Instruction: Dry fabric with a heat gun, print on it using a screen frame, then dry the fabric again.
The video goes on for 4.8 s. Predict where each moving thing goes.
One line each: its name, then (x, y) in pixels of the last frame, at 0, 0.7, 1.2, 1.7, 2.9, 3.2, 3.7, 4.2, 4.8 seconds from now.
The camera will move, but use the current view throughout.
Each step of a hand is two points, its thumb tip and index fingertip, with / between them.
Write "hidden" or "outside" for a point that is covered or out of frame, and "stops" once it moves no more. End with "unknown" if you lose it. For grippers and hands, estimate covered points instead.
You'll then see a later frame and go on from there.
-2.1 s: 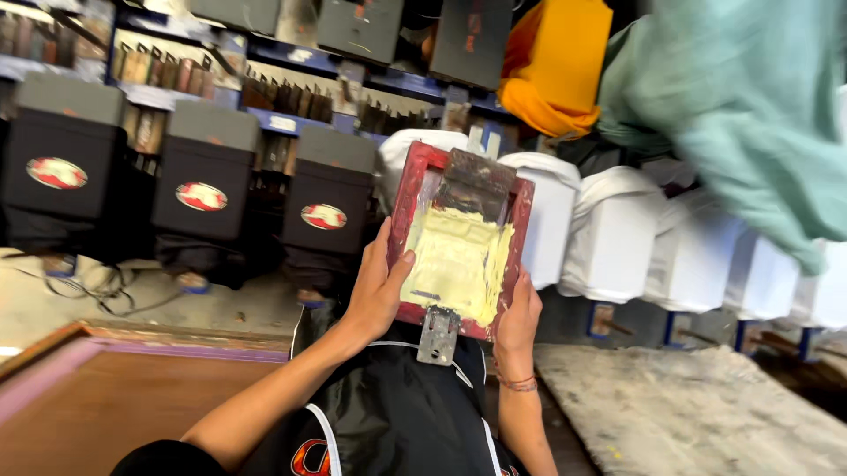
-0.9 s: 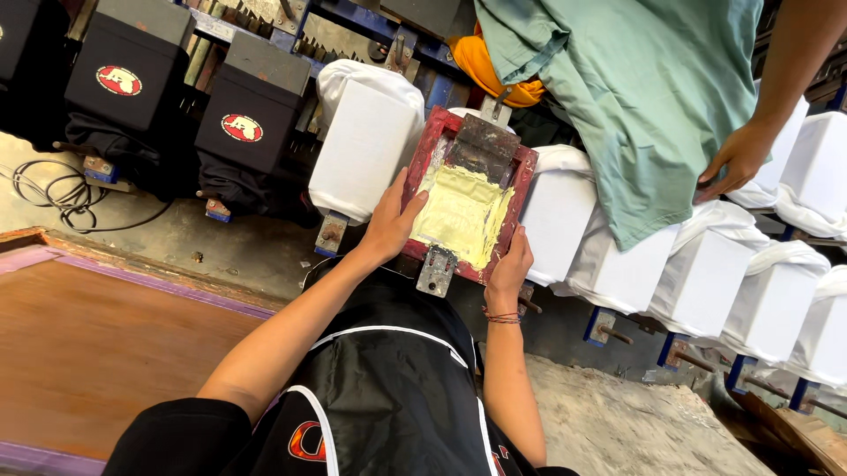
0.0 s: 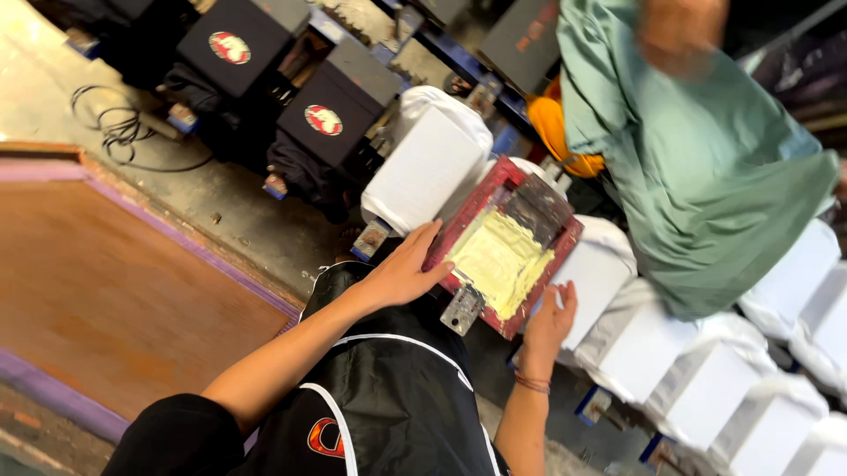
red screen frame with yellow ink: (511, 247) (360, 203) hidden hidden hidden hidden hidden hidden hidden
left hand: (453, 268)/(439, 222) (216, 241)/(238, 237) outside outside outside outside outside outside outside
right hand: (553, 289)/(574, 285) (297, 172)/(316, 136) outside outside outside outside outside outside outside

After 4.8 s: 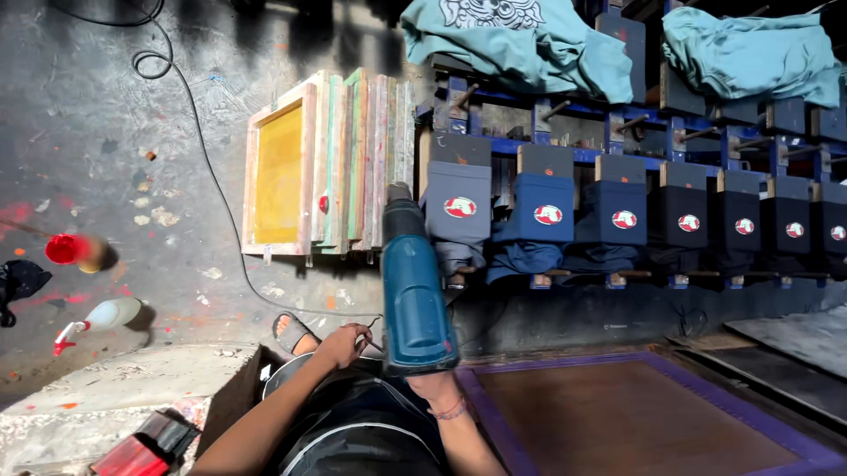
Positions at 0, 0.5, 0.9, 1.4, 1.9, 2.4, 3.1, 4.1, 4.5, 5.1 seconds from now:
teal heat gun: (416, 294) (555, 250) (559, 222) (562, 214) (572, 211) (553, 213) (540, 223) (542, 213) (549, 217) (532, 222)
left hand: (367, 341)/(371, 339) (436, 278)/(437, 268) (450, 233)/(417, 203) (461, 232)/(434, 199) (474, 235)/(463, 195) (450, 225)/(437, 202) (408, 222)/(412, 222) (428, 218)/(429, 207) (436, 220)/(441, 205) (416, 232)/(424, 212)
right hand: (405, 353)/(405, 359) (543, 302)/(538, 314) (553, 274)/(550, 301) (568, 265)/(557, 255) (574, 260)/(567, 256) (560, 260)/(557, 271) (549, 272)/(539, 258) (546, 262)/(545, 268) (556, 266)/(551, 268) (539, 272)/(528, 256)

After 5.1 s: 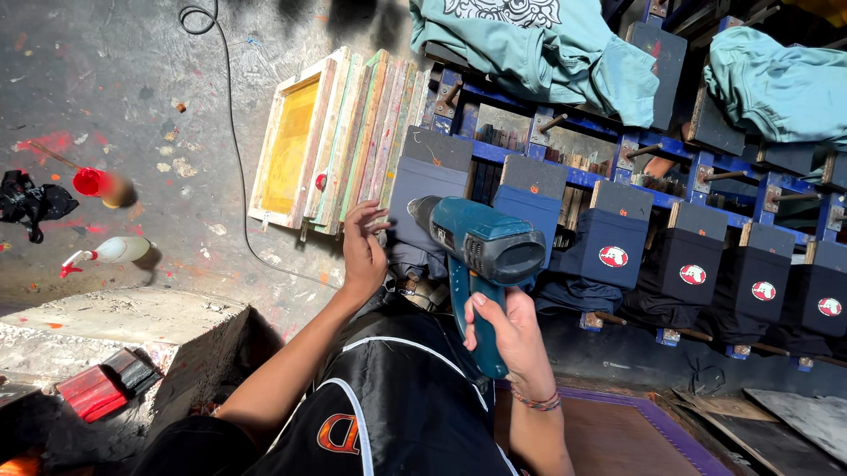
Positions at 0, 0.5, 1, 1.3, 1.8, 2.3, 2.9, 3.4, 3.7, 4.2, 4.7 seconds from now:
teal heat gun: (483, 241) (512, 240) (498, 245) (494, 243) (535, 245) (512, 238) (506, 244) (520, 235) (512, 241) stops
left hand: (364, 229)/(373, 210) (425, 238)/(423, 197) (418, 238)/(398, 195) (410, 242)/(393, 204) (416, 240)/(383, 214) (427, 265)/(393, 237) (414, 266)/(386, 231) (417, 270)/(387, 232) (418, 271)/(386, 232) (417, 272)/(387, 232) (414, 266)/(384, 236)
right hand: (475, 296)/(472, 276) (502, 295)/(501, 277) (488, 297)/(487, 280) (482, 296)/(480, 320) (531, 305)/(529, 326) (511, 283)/(509, 290) (505, 289)/(503, 301) (511, 280)/(506, 281) (512, 288)/(506, 287) (509, 286)/(504, 289) (510, 283)/(513, 296)

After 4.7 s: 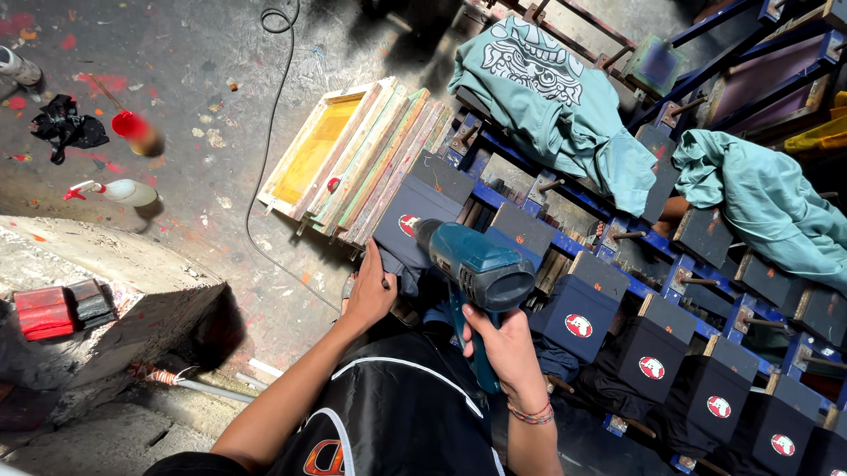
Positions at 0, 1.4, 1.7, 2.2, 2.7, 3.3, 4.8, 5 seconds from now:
teal heat gun: (478, 264) (507, 262) (475, 257) (518, 261) (487, 259) (515, 260) (475, 264) (481, 262)
left hand: (388, 274)/(369, 239) (415, 254)/(423, 217) (394, 243)/(390, 231) (418, 250)/(432, 221) (400, 246)/(392, 210) (417, 252)/(425, 219) (395, 251)/(390, 235) (399, 244)/(392, 225)
right hand: (465, 306)/(464, 319) (487, 301)/(485, 293) (460, 298)/(457, 296) (496, 299)/(492, 298) (469, 299)/(466, 291) (492, 297)/(487, 300) (461, 304)/(456, 303) (465, 302)/(459, 301)

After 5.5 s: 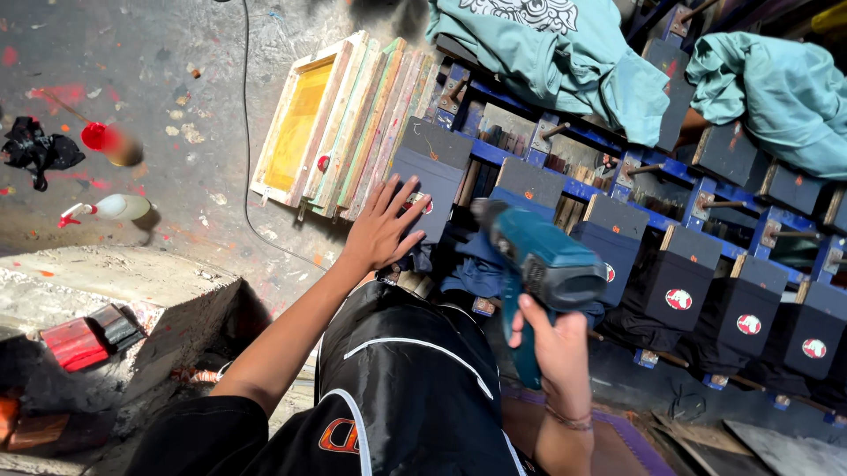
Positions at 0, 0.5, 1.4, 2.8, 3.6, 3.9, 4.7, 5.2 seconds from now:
teal heat gun: (545, 260) (590, 291) (594, 279) (611, 289) (603, 293) (642, 288) (601, 287) (611, 294)
left hand: (424, 233)/(430, 195) (459, 232)/(471, 225) (496, 276)/(473, 250) (503, 276)/(483, 237) (513, 271)/(497, 229) (524, 275)/(526, 234) (470, 255)/(468, 234) (472, 258)/(480, 259)
right hand: (522, 297)/(517, 310) (565, 328)/(560, 365) (583, 319)/(578, 321) (598, 330)/(595, 339) (592, 333)/(584, 330) (619, 330)/(612, 324) (586, 331)/(583, 332) (593, 336)/(585, 335)

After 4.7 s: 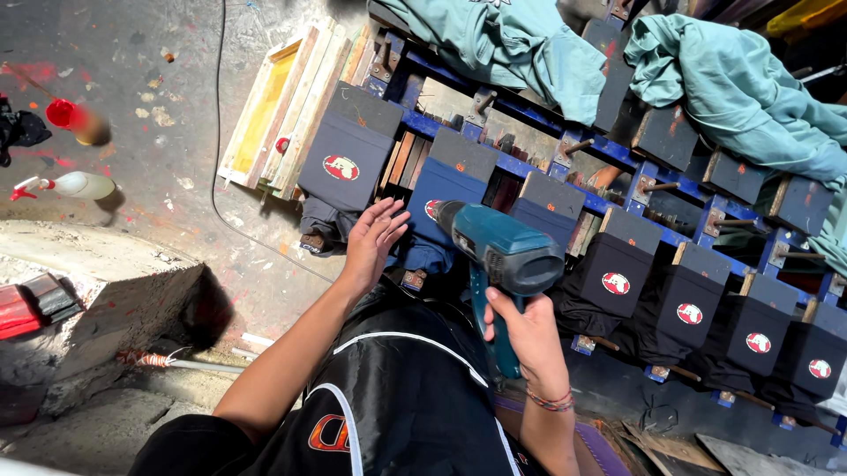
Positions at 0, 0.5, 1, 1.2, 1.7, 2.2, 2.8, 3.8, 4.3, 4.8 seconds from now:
teal heat gun: (504, 247) (511, 253) (507, 254) (494, 247) (510, 252) (503, 256) (516, 258) (525, 253) (514, 251) (509, 250)
left hand: (389, 219)/(391, 200) (389, 222)/(400, 225) (390, 223)/(400, 218) (407, 233)/(404, 229) (390, 230)/(403, 215) (403, 232)/(405, 226) (390, 235)/(410, 216) (440, 240)/(438, 198) (438, 239)/(435, 198) (422, 246)/(411, 206)
right hand: (487, 291)/(485, 294) (491, 296)/(485, 296) (487, 295)/(482, 299) (478, 289)/(473, 289) (493, 293)/(490, 291) (491, 300)/(486, 291) (500, 299)/(495, 295) (503, 296)/(502, 290) (494, 291)/(492, 289) (491, 291)/(487, 292)

